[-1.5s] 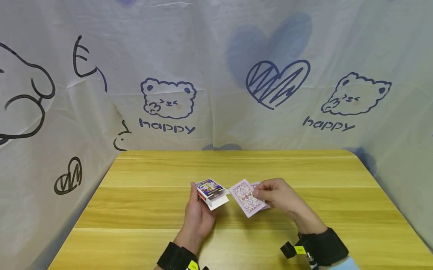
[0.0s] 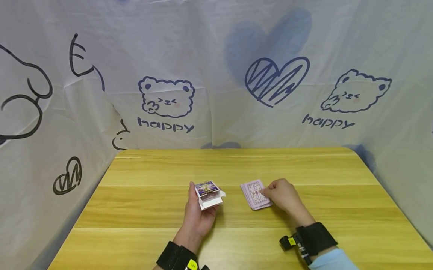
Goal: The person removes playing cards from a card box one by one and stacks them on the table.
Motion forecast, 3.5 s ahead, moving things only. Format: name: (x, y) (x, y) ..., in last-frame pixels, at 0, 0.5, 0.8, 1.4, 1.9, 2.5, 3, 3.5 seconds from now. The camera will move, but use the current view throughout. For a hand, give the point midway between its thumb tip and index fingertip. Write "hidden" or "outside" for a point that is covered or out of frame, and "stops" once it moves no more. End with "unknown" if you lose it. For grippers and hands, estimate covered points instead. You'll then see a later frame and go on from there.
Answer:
purple and white card box: (208, 192) (208, 192) (210, 192) (221, 190) (220, 190) (217, 190) (210, 189) hidden
red-patterned playing card: hidden hidden hidden hidden (231, 209) (234, 212) (246, 195) hidden
right hand: (261, 191) (261, 191) (257, 188) (233, 200) (232, 202) (234, 203) (248, 187) unknown

